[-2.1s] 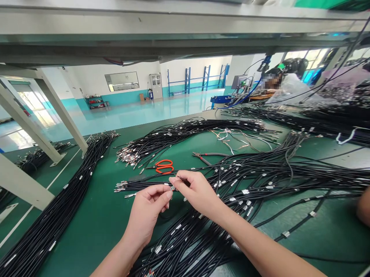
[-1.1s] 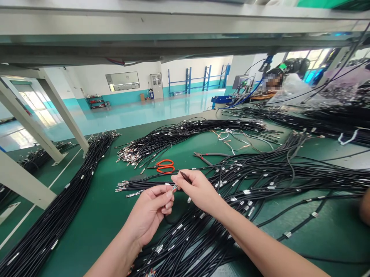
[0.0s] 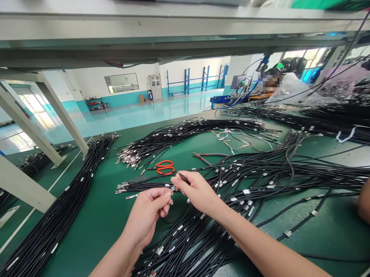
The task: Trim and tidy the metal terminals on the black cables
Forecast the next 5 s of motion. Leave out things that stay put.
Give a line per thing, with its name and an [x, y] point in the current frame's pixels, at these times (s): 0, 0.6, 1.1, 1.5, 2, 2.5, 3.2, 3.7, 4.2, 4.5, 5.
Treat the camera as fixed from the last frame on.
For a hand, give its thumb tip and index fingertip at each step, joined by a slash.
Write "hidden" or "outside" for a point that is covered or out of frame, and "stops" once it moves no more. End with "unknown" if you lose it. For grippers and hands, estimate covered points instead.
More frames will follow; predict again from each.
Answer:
small dark trimming blade: [183, 178] [183, 179] [182, 180] [182, 184] hidden hidden hidden hidden [191, 179] [186, 181] [189, 176]
black cable with metal terminal: [165, 199] [164, 199] [163, 199] [162, 199] [124, 245] hidden hidden hidden hidden hidden hidden
black cable with metal terminal: hidden hidden hidden hidden hidden hidden [128, 186] [135, 167] [164, 187] [162, 195] [168, 196]
left hand: [175, 191]/[174, 199] [174, 191]/[173, 199] [173, 191]/[172, 197] [174, 194]/[175, 197] [138, 237]/[143, 221] [143, 252]/outside [126, 185]/[129, 190] [128, 166]/[127, 163] [162, 178]/[167, 191] [169, 186]/[171, 203] [174, 189]/[181, 195]
right hand: [173, 176]/[180, 190] [171, 178]/[181, 190] [171, 178]/[182, 190] [169, 182]/[179, 193] [174, 193]/[165, 194] [175, 188]/[170, 189] [173, 192]/[169, 189] [176, 186]/[172, 184] [174, 175]/[170, 174] [168, 181]/[170, 189] [172, 177]/[181, 187]

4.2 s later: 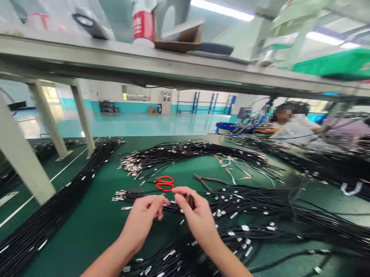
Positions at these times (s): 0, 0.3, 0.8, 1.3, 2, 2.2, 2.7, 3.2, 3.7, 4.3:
black cable with metal terminal: [163, 204] [161, 211] [166, 214] stops
left hand: [163, 194]/[166, 209] [170, 204]/[168, 222] [173, 208]/[178, 216] [169, 211]/[169, 210] [170, 208]/[173, 220] [171, 212]/[173, 212] [172, 211]/[173, 213] [172, 211]/[174, 210] [171, 210]/[173, 212] [170, 211]/[172, 208]
right hand: [175, 193]/[171, 191] [168, 199]/[169, 207] [173, 195]/[180, 208] [170, 197]/[174, 208] [172, 197]/[175, 208] [173, 197]/[180, 211] [173, 197]/[182, 211] [173, 198]/[181, 212] stops

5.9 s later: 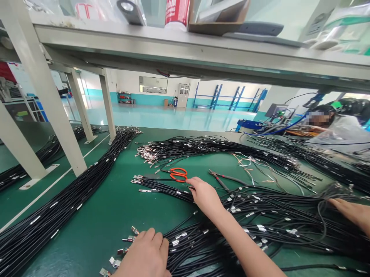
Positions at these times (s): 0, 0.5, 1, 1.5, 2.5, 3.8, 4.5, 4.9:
small dark trimming blade: hidden hidden hidden [210, 197] [206, 197] [208, 195] [189, 188] [182, 200]
black cable with metal terminal: hidden hidden [156, 172] [185, 205] [182, 206] [177, 200] [170, 196] [163, 205]
left hand: [165, 271]/[164, 247] [172, 228]/[170, 227] [148, 159]/[155, 160] [195, 206]/[196, 213] [192, 201]/[192, 213] [186, 194]/[186, 194] [179, 188]/[178, 188] [167, 202]/[172, 206]
right hand: [193, 187]/[186, 183] [192, 172]/[189, 172] [192, 192]/[189, 191] [194, 190]/[196, 202] [194, 191]/[197, 204] [197, 186]/[196, 194] [192, 188]/[187, 198] [186, 200]/[182, 204]

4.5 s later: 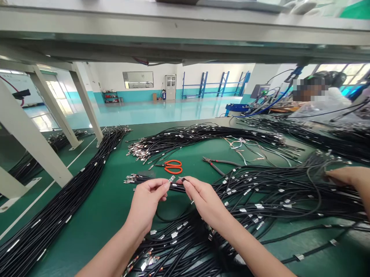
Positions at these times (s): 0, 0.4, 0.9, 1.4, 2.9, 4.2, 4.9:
small dark trimming blade: [182, 180] [177, 193] [171, 201] [170, 200] [170, 200] [169, 200] [175, 187]
black cable with metal terminal: [163, 192] [160, 201] stops
left hand: [171, 183]/[171, 182] [163, 198]/[169, 201] [161, 199]/[168, 202] [161, 199]/[168, 202] [161, 199]/[166, 202] [161, 198]/[166, 201] [170, 190]/[170, 192]
right hand: [185, 180]/[181, 191] [182, 193]/[178, 197] [178, 201]/[176, 204] [178, 201]/[177, 204] [178, 202]/[175, 204] [177, 203]/[174, 204] [178, 189]/[171, 185]

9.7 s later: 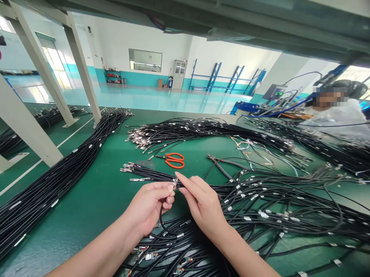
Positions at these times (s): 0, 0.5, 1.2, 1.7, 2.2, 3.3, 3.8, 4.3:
small dark trimming blade: [180, 185] [180, 185] [194, 189] [200, 190] [200, 191] [198, 191] [197, 191] hidden
black cable with metal terminal: [162, 204] [163, 204] [166, 207] [168, 206] [169, 205] [170, 202] [170, 202] [154, 206]
left hand: [177, 187]/[175, 188] [176, 188]/[176, 189] [183, 190]/[183, 198] [184, 192]/[185, 199] [184, 192]/[185, 185] [182, 191]/[182, 198] [184, 193]/[181, 199] [165, 193]/[167, 179]
right hand: [183, 188]/[175, 173] [184, 186]/[175, 174] [184, 186]/[180, 184] [188, 184]/[180, 185] [188, 185]/[179, 184] [186, 186]/[189, 197] [185, 186]/[186, 198] [199, 196]/[189, 198]

